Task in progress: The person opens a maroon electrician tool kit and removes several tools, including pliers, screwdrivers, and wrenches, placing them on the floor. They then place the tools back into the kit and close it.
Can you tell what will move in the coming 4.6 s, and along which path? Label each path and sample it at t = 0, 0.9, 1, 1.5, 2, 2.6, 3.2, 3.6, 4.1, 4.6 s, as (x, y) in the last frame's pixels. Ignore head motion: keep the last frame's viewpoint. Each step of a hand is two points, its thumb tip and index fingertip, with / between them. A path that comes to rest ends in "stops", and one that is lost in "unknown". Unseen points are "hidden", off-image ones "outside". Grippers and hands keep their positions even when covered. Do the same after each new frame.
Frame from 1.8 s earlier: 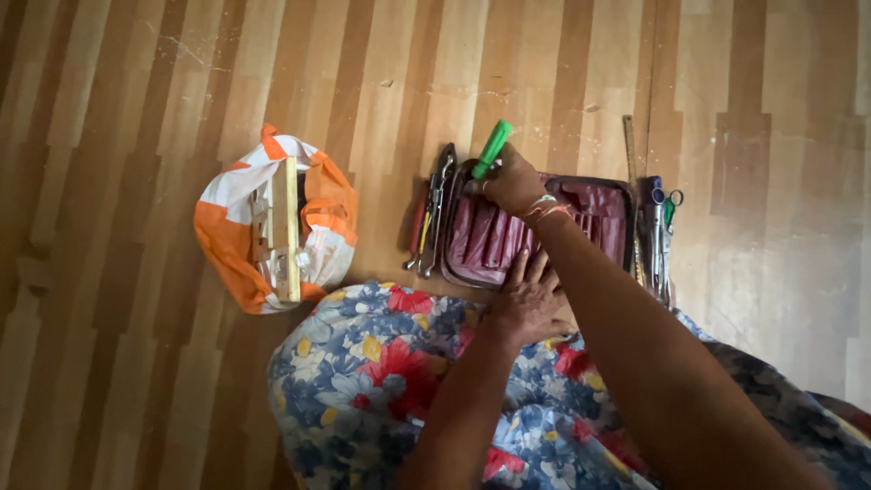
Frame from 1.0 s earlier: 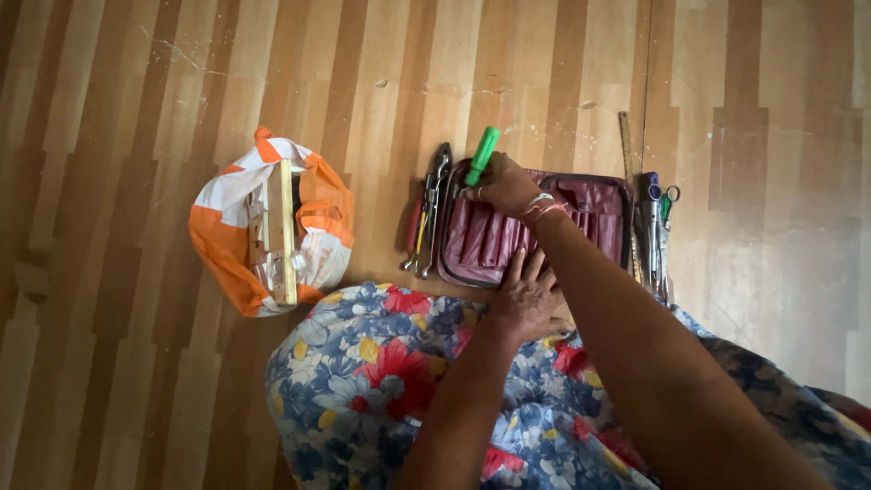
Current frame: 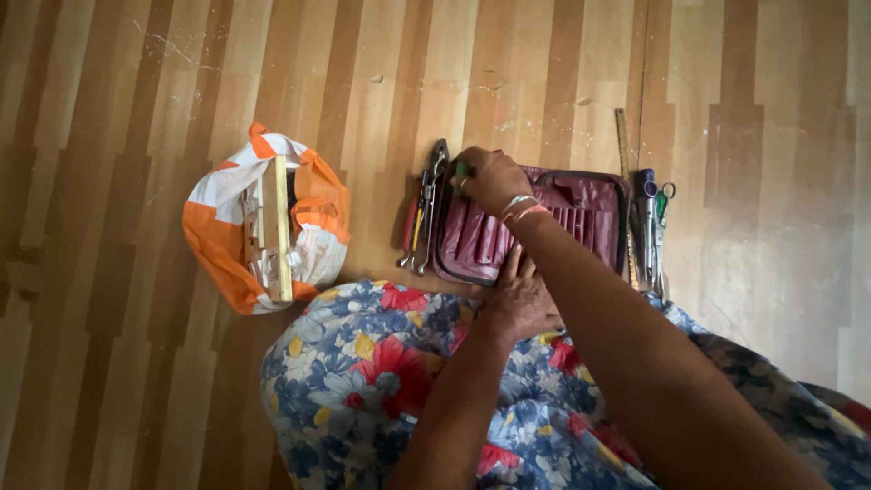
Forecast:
long blue-handled screwdriver: (645, 211) (645, 211) (645, 211) (645, 211) (645, 211) (654, 213) (677, 191) (704, 184) (561, 130) (521, 135)
metal scissors: (656, 229) (656, 229) (656, 229) (664, 226) (695, 230) (702, 231) stops
left hand: (570, 324)/(569, 264) (566, 324)/(581, 269) stops
right hand: (454, 181)/(464, 164) (672, 219)/(671, 219) (648, 227)/(656, 225) (645, 229)/(659, 225) (682, 234)/(689, 223) (656, 231)/(660, 232) (681, 205)/(669, 188) (695, 184)/(690, 181) (553, 128)/(547, 132) (511, 138)/(519, 147)

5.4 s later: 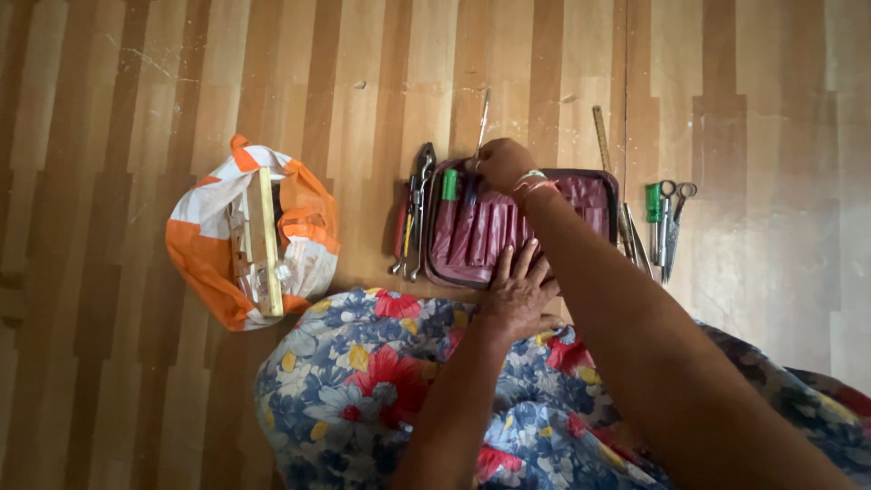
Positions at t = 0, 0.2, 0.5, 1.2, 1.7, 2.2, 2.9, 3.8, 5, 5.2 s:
long blue-handled screwdriver: (478, 157) (476, 164) (472, 172) stops
small green tester screwdriver: (652, 219) (652, 219) (652, 219) (652, 219) (661, 219) (652, 214) (527, 172) (482, 168) (489, 189) (489, 189)
right hand: (470, 164)/(480, 163) (467, 174)/(477, 168) (465, 185)/(470, 174) (672, 218)/(676, 215) (625, 230)/(639, 233) (648, 222)/(657, 226) (542, 168)/(535, 164) (477, 154)/(493, 123) (657, 219)/(655, 219) (629, 237)/(651, 240)

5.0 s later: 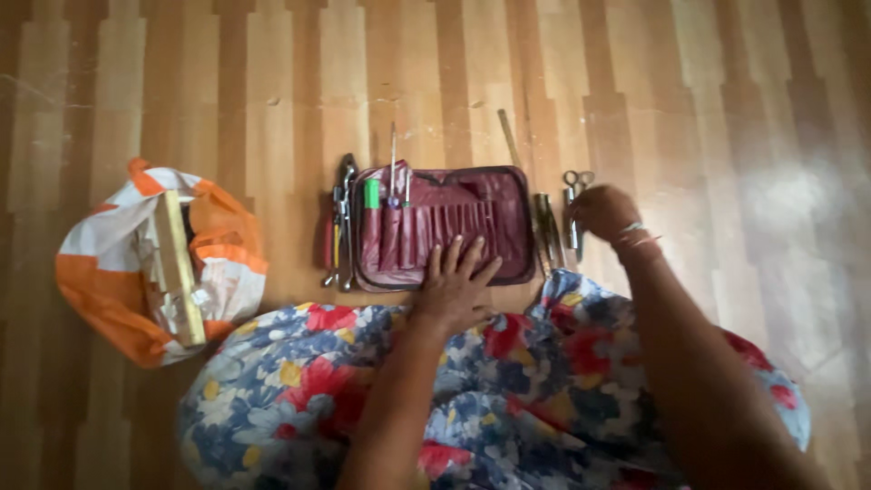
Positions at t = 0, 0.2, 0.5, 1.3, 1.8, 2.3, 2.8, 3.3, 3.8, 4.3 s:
metal tweezers: (553, 227) (551, 222) (551, 218) (518, 173) (430, 173) (416, 189) stops
slim wooden-handled tool: (542, 230) (542, 230) (542, 230) (542, 230) (542, 230) (542, 230) (542, 230) (546, 219) (483, 174) (444, 168)
right hand: (566, 210)/(565, 209) (546, 229)/(566, 229) (546, 229)/(556, 227) (516, 171)/(514, 158) (447, 156)/(432, 161) (425, 181)/(408, 167) (438, 187)/(445, 150) (548, 219)/(558, 223) (495, 180)/(490, 182) (459, 171)/(452, 173)

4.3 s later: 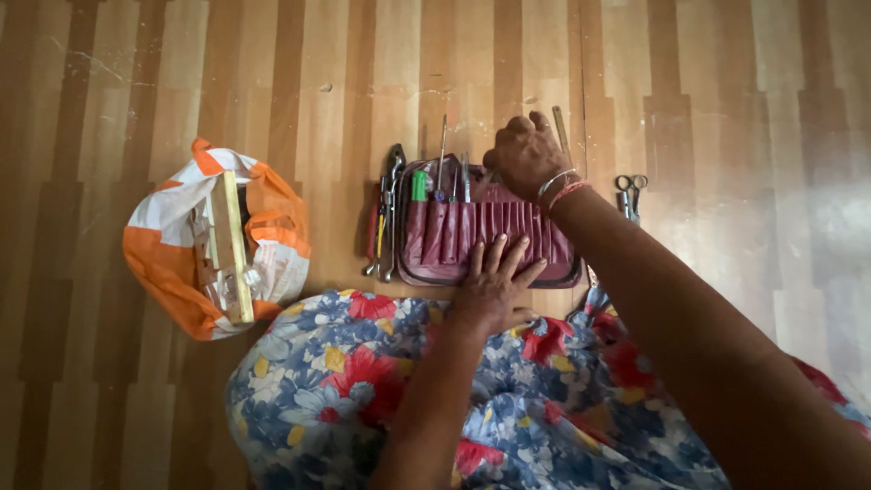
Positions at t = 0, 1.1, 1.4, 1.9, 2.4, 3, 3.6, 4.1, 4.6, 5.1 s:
metal scissors: (633, 207) (633, 207) (633, 207) (633, 207) (633, 207) (633, 207) (633, 207) (645, 213) (666, 193) (648, 193)
slim wooden-handled tool: (497, 169) (476, 169) (477, 172) (474, 180) (470, 176) stops
right hand: (505, 171)/(497, 173) (481, 162)/(478, 143) (483, 159)/(480, 158) (471, 161)/(472, 162) (473, 172)/(469, 130) (469, 157)/(466, 152) (666, 159)/(661, 151) (613, 234)/(629, 233) (661, 202)/(656, 198) (641, 173)/(648, 169)

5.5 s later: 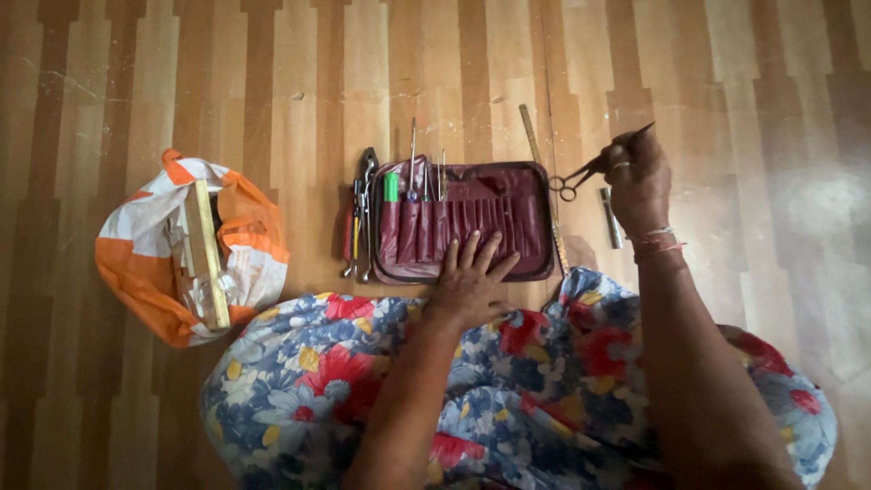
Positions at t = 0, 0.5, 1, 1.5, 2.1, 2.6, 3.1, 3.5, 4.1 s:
metal scissors: (597, 165) (525, 136) (485, 136) (458, 152) (459, 167) (452, 172) (453, 179) stops
silver tubular tool: (610, 218) (610, 218) (610, 218) (610, 218) (610, 218) (610, 218) (612, 204) (613, 196) (494, 161)
right hand: (616, 150)/(613, 148) (525, 143)/(510, 128) (474, 171)/(466, 180) (464, 186)/(460, 192) (456, 164)/(490, 149) (453, 165)/(468, 139) (567, 181)/(588, 166) (608, 200)/(620, 187) (502, 160)/(517, 130)

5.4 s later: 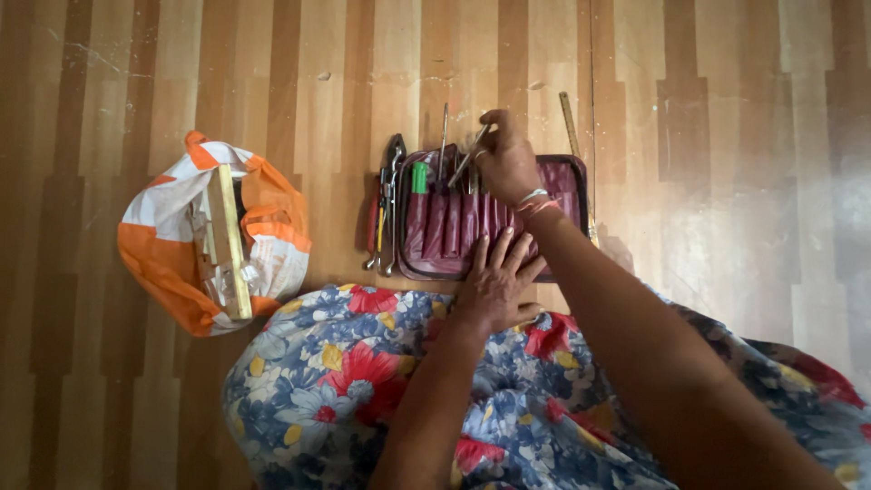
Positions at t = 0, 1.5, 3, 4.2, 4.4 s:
silver tubular tool: (468, 157) (445, 178) stops
small steel wrench: (382, 196) (377, 205) (501, 169) (496, 183) (496, 183)
left hand: (540, 312)/(544, 252) (528, 287)/(537, 253) (532, 318)/(542, 254) (540, 293)/(545, 251) (540, 291)/(544, 251)
right hand: (476, 149)/(484, 122) (374, 202)/(387, 190) (506, 145)/(514, 138) (396, 212)/(393, 198) (387, 206)/(389, 194)

